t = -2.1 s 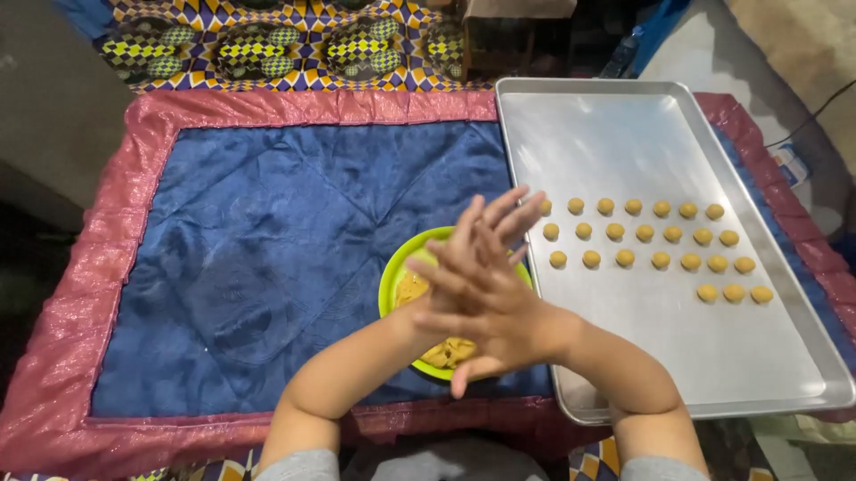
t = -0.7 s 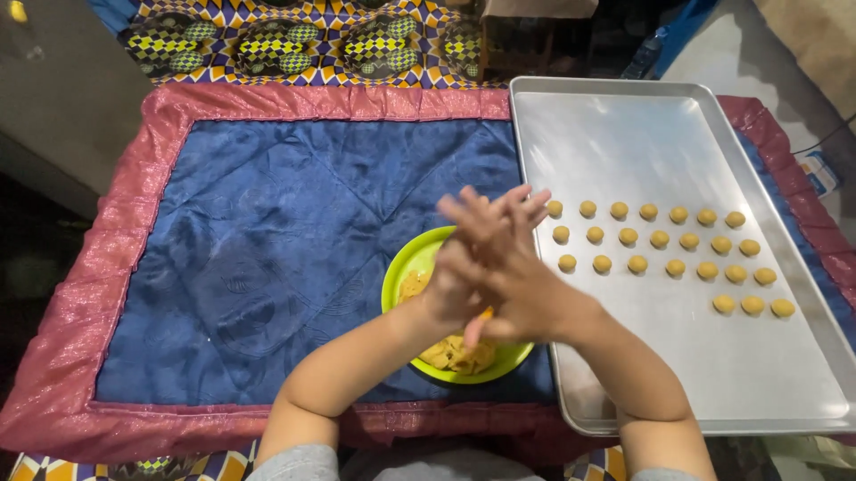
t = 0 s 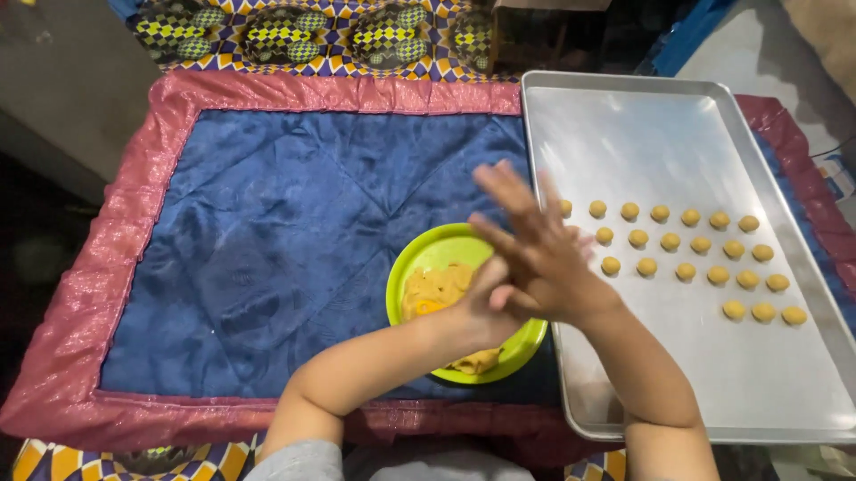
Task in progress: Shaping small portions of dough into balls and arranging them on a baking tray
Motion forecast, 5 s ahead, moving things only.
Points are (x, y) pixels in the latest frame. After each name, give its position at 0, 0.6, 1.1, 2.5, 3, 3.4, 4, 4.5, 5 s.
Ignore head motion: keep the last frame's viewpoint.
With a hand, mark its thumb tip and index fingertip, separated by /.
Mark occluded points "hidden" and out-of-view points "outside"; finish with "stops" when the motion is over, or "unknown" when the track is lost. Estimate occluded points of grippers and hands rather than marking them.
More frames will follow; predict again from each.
left hand: (536, 240)/(572, 230) (489, 205)/(547, 185) (494, 206)/(554, 194) (471, 237)/(533, 205) (487, 213)/(555, 204) (494, 286)/(556, 216) (541, 301)/(554, 228) (479, 279)/(513, 214) (516, 296)/(582, 246)
right hand: (486, 300)/(465, 223) (464, 396)/(415, 312) (463, 397)/(407, 320) (464, 387)/(416, 311) (464, 394)/(412, 324) (473, 379)/(427, 302) (463, 395)/(413, 330) (475, 369)/(429, 292) (466, 399)/(419, 334)

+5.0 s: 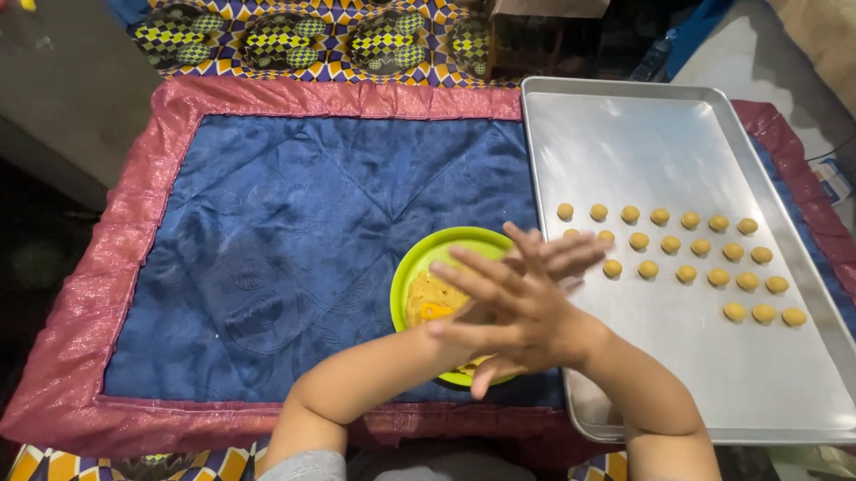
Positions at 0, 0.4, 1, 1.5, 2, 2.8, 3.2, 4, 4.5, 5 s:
left hand: (522, 293)/(588, 243) (492, 255)/(528, 206) (525, 273)/(580, 229) (542, 267)/(595, 234) (492, 357)/(583, 301) (489, 224)/(559, 201) (537, 263)/(579, 221) (523, 233)/(596, 238) (512, 209)/(574, 202) (519, 286)/(547, 208)
right hand: (473, 397)/(424, 332) (477, 388)/(424, 316) (481, 389)/(429, 322) (488, 406)/(424, 326) (478, 402)/(424, 334) (478, 377)/(437, 288) (492, 332)/(462, 246) (477, 403)/(420, 334) (477, 402)/(427, 345) (485, 388)/(437, 326)

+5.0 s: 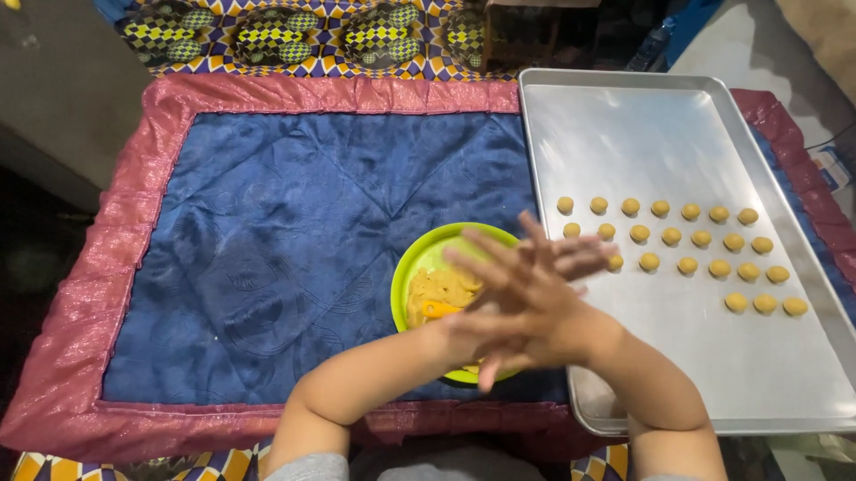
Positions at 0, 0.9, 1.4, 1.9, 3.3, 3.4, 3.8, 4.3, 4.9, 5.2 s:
round dough ball: hidden hidden hidden hidden hidden hidden (501, 256) (522, 264) (539, 253) (540, 252)
left hand: (512, 287)/(539, 208) (495, 347)/(590, 244) (538, 299)/(553, 236) (546, 252)/(575, 223) (510, 216)/(560, 207) (513, 216)/(559, 209) (499, 198)/(549, 200) (524, 249)/(570, 172) (543, 270)/(570, 224) (542, 274)/(565, 226)
right hand: (480, 390)/(432, 328) (481, 360)/(440, 285) (491, 339)/(451, 255) (509, 309)/(476, 222) (493, 343)/(449, 250) (486, 388)/(428, 307) (503, 270)/(505, 216) (515, 259)/(514, 243) (523, 251)/(541, 241) (528, 246)/(551, 249)

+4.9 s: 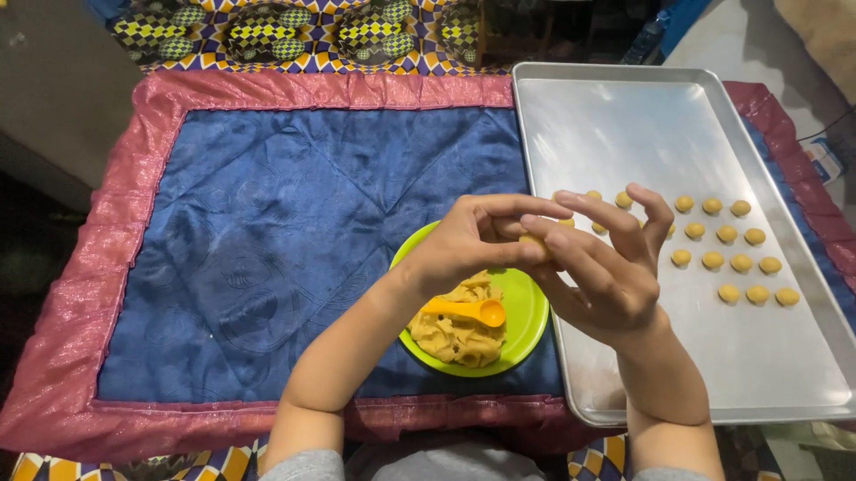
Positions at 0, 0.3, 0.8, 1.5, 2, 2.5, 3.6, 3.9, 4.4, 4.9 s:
left hand: (537, 261)/(563, 216) (536, 265)/(558, 217) (540, 262)/(555, 217) (534, 261)/(554, 201) (539, 255)/(565, 201) (538, 259)/(553, 196) (539, 263)/(563, 195) (540, 263)/(557, 203) (535, 258)/(557, 202) (535, 260)/(558, 192)
right hand: (517, 243)/(534, 232) (522, 238)/(543, 239) (523, 234)/(560, 244) (523, 232)/(546, 240) (530, 230)/(552, 219) (521, 232)/(539, 236) (537, 233)/(578, 234) (530, 232)/(548, 239) (532, 228)/(565, 230) (527, 229)/(554, 233)

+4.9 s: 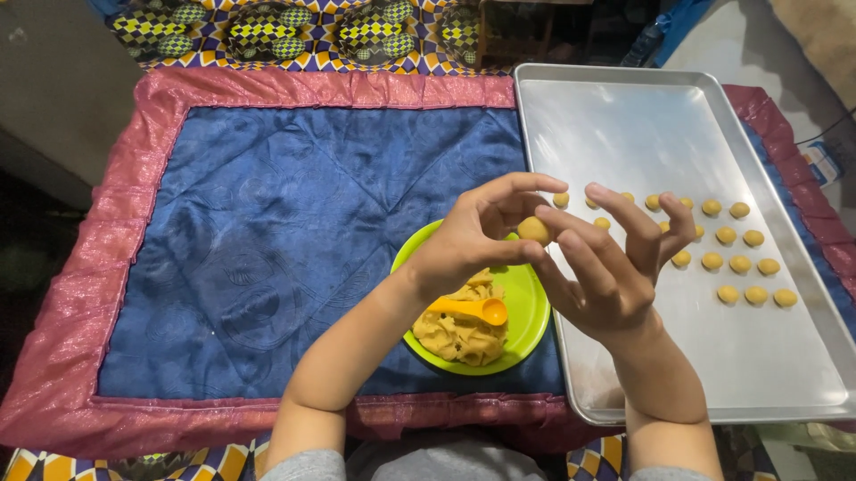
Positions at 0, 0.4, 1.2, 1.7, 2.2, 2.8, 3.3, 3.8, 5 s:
round dough ball: (534, 231) (538, 230) (545, 241) (536, 245) (527, 250) (537, 248) (539, 251) (539, 255) (541, 245)
left hand: (539, 257)/(562, 190) (535, 247)/(554, 191) (537, 253)/(558, 203) (535, 259)/(564, 207) (535, 269)/(561, 210) (529, 260)/(568, 204) (530, 250)/(562, 200) (531, 275)/(561, 206) (535, 274)/(560, 197)
right hand: (530, 228)/(558, 230) (525, 222)/(555, 223) (534, 230)/(556, 249) (525, 238)/(525, 245) (524, 246)/(530, 260) (523, 245)/(539, 258) (525, 247)/(539, 262) (530, 280)/(526, 235) (507, 298)/(543, 189)

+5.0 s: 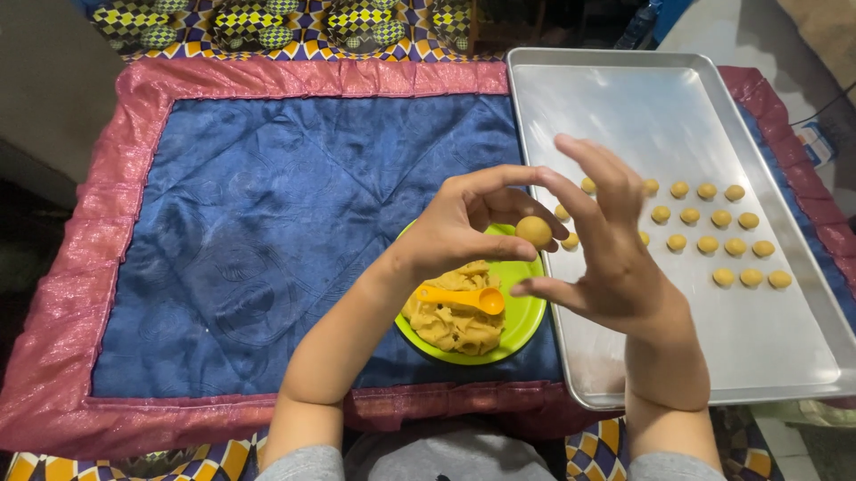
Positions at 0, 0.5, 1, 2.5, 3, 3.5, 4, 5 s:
round dough ball: (534, 232) (600, 231) (733, 252) (697, 269) stops
orange measuring spoon: (463, 298) (463, 298) (463, 298) (463, 298) (463, 298) (470, 267) (473, 133) (452, 149)
small scrap of dough: hidden (492, 246) (492, 246) (492, 246) (492, 246) (496, 237) (501, 228) (509, 247)
left hand: (528, 263)/(553, 182) (537, 283)/(576, 172) (563, 289)/(602, 238) (423, 339)/(436, 319) (440, 300)/(445, 277) (466, 276)/(458, 268) (464, 160)/(461, 143) (447, 163)/(442, 151)
right hand: (500, 287)/(535, 175) (589, 256)/(588, 222) (730, 269)/(734, 244) (743, 276)/(734, 260) (687, 266)/(687, 234) (504, 266)/(489, 239) (512, 237)/(493, 222) (514, 265)/(495, 236)

